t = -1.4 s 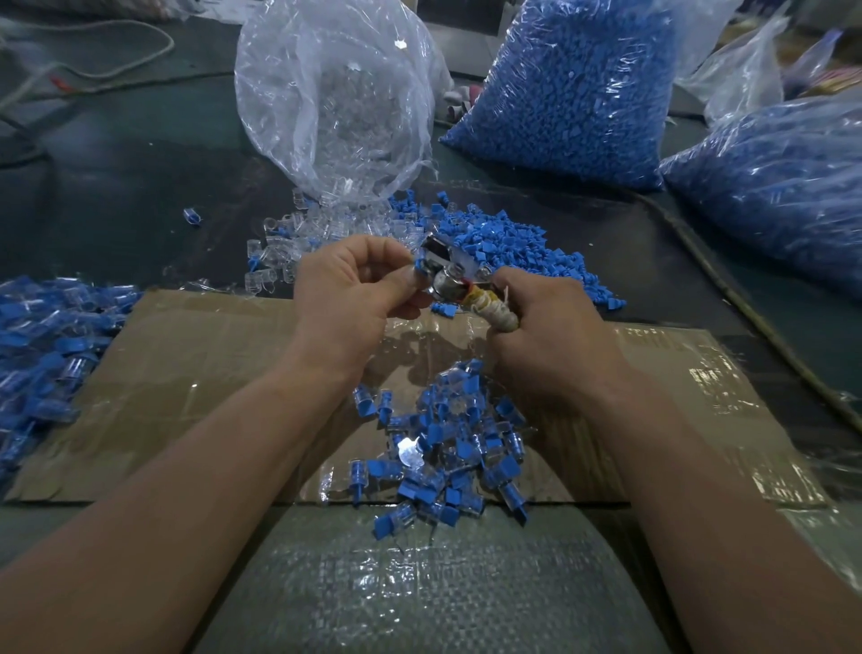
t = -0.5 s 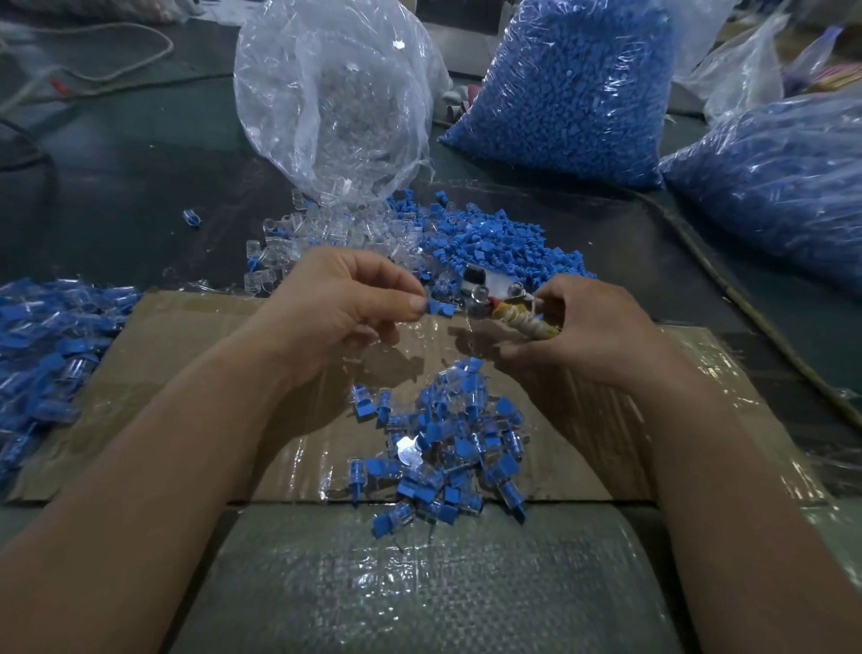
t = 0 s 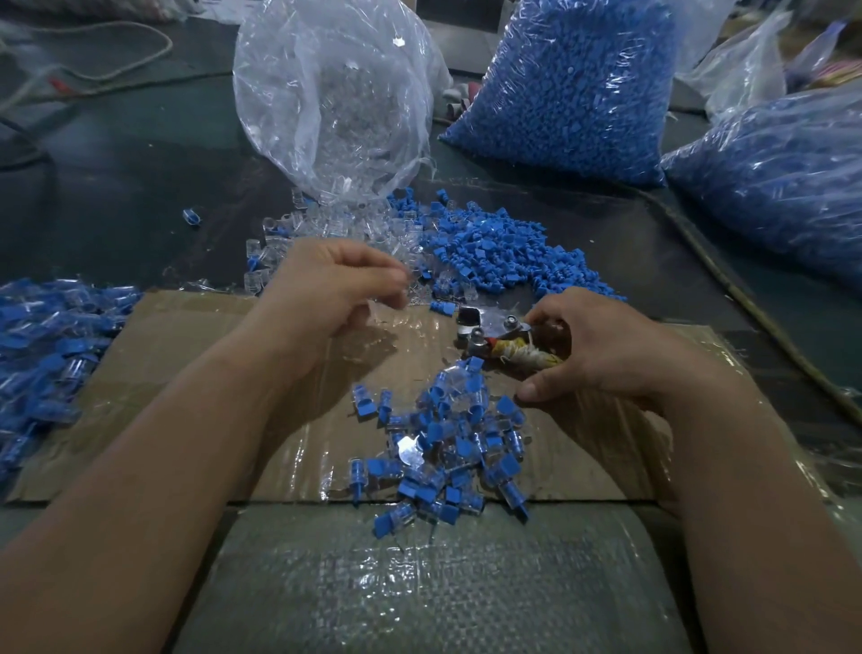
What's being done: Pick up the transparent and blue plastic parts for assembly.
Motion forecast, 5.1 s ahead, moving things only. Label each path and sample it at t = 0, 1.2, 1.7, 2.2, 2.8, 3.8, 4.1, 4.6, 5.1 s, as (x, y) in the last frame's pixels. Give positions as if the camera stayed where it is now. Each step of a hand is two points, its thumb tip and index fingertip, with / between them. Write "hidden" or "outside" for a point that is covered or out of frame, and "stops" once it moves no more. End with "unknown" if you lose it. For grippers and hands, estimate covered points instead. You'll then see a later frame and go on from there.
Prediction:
metal pliers with taped handles: (515, 348) (591, 342) stops
small blue plastic part: (442, 309) (440, 310) hidden hidden (444, 284) (447, 281) (449, 285) stops
small clear plastic housing: hidden (406, 268) (413, 274) (427, 282) (439, 288) (443, 285) (445, 289) (446, 291) (452, 296)
left hand: (408, 283)/(413, 286) (401, 270)/(405, 244) (408, 278)/(418, 260) (424, 280)/(425, 270) (447, 295)/(452, 269) (444, 297)/(446, 278) (448, 303)/(449, 282) (450, 299)/(447, 290) (428, 308)/(450, 300)
right hand: (505, 395)/(513, 323) (436, 312)/(424, 296) (444, 278)/(429, 267) (449, 284)/(444, 270) (436, 294)/(439, 276) (439, 295)/(445, 243) (439, 298)/(448, 246) (438, 308)/(440, 250) (448, 297)/(451, 246)

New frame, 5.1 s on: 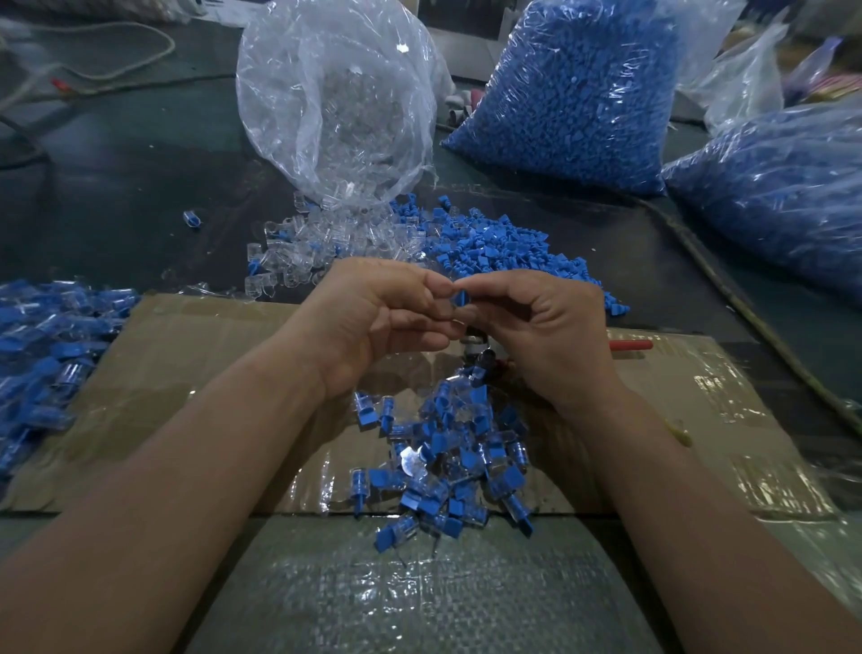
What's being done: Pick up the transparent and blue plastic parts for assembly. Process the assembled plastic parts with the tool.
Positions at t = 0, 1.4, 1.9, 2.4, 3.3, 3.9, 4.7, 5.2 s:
metal pliers with taped handles: (480, 352) (522, 352) (533, 295) (499, 290) (491, 298) (496, 309) (508, 354) (510, 351)
small blue plastic part: (461, 298) (440, 284) (430, 270) (432, 262) (426, 264) (417, 275) hidden hidden
small clear plastic housing: (458, 305) (438, 288) (428, 274) (429, 266) (424, 268) (413, 279) hidden hidden
left hand: (433, 316)/(456, 308) (438, 296)/(435, 288) (422, 279)/(423, 272) (428, 268)/(427, 263) (417, 270)/(422, 265) (404, 287)/(408, 285) (355, 264)/(360, 251) (363, 273)/(378, 265)
right hand: (454, 305)/(458, 254) (539, 387)/(532, 348) (560, 330)/(552, 323) (487, 318)/(509, 309) (476, 326)/(497, 321) (480, 342)/(508, 314) (497, 402)/(497, 320) (493, 349)/(493, 326)

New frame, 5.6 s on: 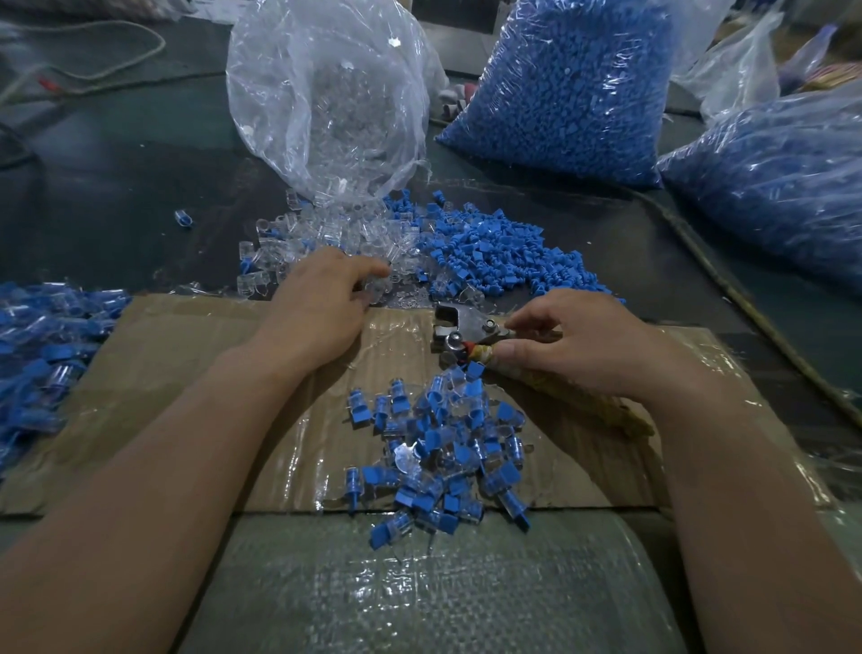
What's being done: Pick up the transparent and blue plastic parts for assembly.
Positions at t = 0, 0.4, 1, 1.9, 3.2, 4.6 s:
metal pliers with taped handles: (501, 345) (506, 345) (480, 349) stops
small clear plastic housing: hidden hidden hidden (420, 283) (437, 288) (443, 292)
small blue plastic part: hidden hidden hidden hidden (498, 282) (476, 279)
left hand: (369, 282)/(390, 255) (381, 290)/(383, 288) (368, 258)/(378, 253) (411, 287)/(421, 272) (428, 295)/(429, 285) (440, 302)/(444, 286)
right hand: (482, 342)/(491, 323) (485, 340)/(494, 321) (514, 287)/(514, 288) (520, 304)/(509, 294) (494, 275)/(491, 257) (471, 273)/(478, 270)

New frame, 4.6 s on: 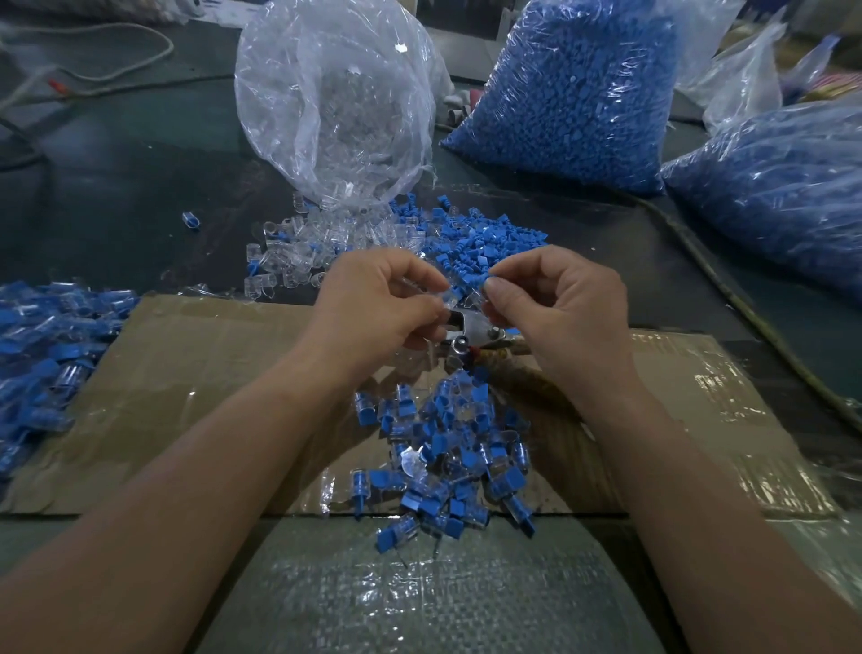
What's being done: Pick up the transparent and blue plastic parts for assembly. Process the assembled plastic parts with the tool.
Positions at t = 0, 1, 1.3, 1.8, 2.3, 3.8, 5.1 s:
metal pliers with taped handles: (493, 351) (493, 351) (493, 351) (493, 351) (493, 351) (514, 325) (489, 295)
small clear plastic housing: (448, 297) (453, 298) (453, 301) (457, 308) (464, 309) (423, 273) (424, 266)
small blue plastic part: (482, 285) (461, 292) (459, 298) (467, 302) (469, 306) (427, 269) (425, 260)
left hand: (446, 307)/(450, 291) (454, 301)/(460, 287) (449, 302)/(455, 293) (453, 313)/(459, 300) (459, 315)/(463, 303) (415, 282)/(421, 272) (422, 268)/(427, 256)
right hand: (477, 279)/(484, 276) (443, 307)/(452, 279) (441, 319)/(443, 268) (452, 318)/(454, 277) (454, 317)/(456, 274) (544, 347)/(529, 342) (476, 323)/(494, 318)

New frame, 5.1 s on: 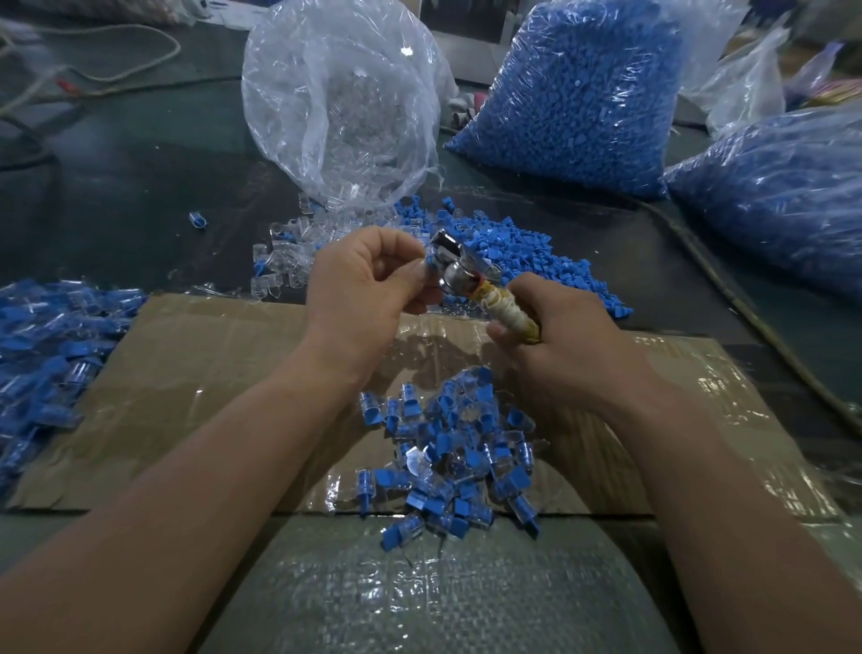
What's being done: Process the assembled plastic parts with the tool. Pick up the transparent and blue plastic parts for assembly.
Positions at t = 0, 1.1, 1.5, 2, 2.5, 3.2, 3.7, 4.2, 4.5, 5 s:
metal pliers with taped handles: (494, 297) (496, 321) (489, 348) (495, 350) (502, 362) stops
small clear plastic housing: (430, 267) (458, 356) hidden hidden hidden hidden hidden hidden hidden hidden
small blue plastic part: (431, 262) (465, 357) hidden hidden hidden hidden hidden hidden hidden hidden
small clear plastic housing: hidden hidden hidden hidden hidden (448, 296) (451, 302) (459, 296) (462, 298) (463, 308)
left hand: (427, 269)/(433, 257) (454, 355)/(459, 353) (454, 327)/(449, 334) (381, 286)/(394, 238) (386, 277)/(397, 264) (448, 307)/(448, 293) (452, 316)/(455, 300) (453, 315)/(452, 297) (455, 315)/(459, 295) (459, 319)/(466, 299)
right hand: (480, 324)/(498, 320) (475, 359)/(501, 323) (479, 396)/(486, 330) (487, 373)/(483, 325) (487, 323)/(489, 322) (524, 308)/(524, 310) (516, 310)/(520, 315) (523, 278)/(511, 263) (480, 296)/(484, 284) (468, 305)/(471, 298)

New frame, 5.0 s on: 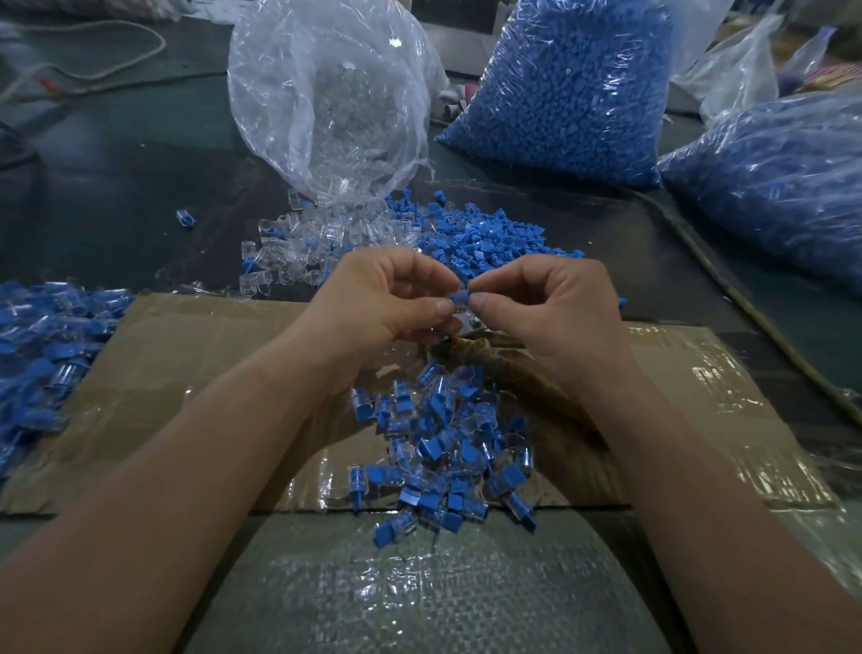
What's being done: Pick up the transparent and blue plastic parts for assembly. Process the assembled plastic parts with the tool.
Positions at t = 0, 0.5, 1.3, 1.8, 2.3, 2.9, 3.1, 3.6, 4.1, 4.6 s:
metal pliers with taped handles: (493, 353) (493, 353) (493, 353) (493, 353) (493, 353) (493, 353) (493, 353) (493, 353) (494, 353) (495, 326)
small clear plastic housing: (454, 302) (453, 285) (450, 297) (454, 299) (452, 301) (454, 300) (457, 300) (454, 293) (446, 288) (438, 282)
small blue plastic part: (462, 297) (463, 292) (457, 295) (461, 295) (457, 298) (459, 298) (461, 295) (458, 289) (450, 283) (442, 277)
left hand: (451, 313)/(457, 292) (451, 304)/(450, 276) (451, 312)/(451, 292) (451, 315)/(454, 292) (452, 313)/(451, 299) (453, 314)/(452, 302) (436, 311)/(449, 301) (453, 308)/(450, 296) (440, 295)/(436, 284) (439, 292)/(434, 281)
right hand: (459, 299)/(461, 292) (449, 310)/(447, 266) (448, 314)/(448, 272) (448, 310)/(447, 272) (446, 315)/(443, 273) (457, 302)/(448, 264) (462, 300)/(459, 248) (457, 305)/(455, 262) (518, 416)/(494, 321) (521, 351)/(508, 337)

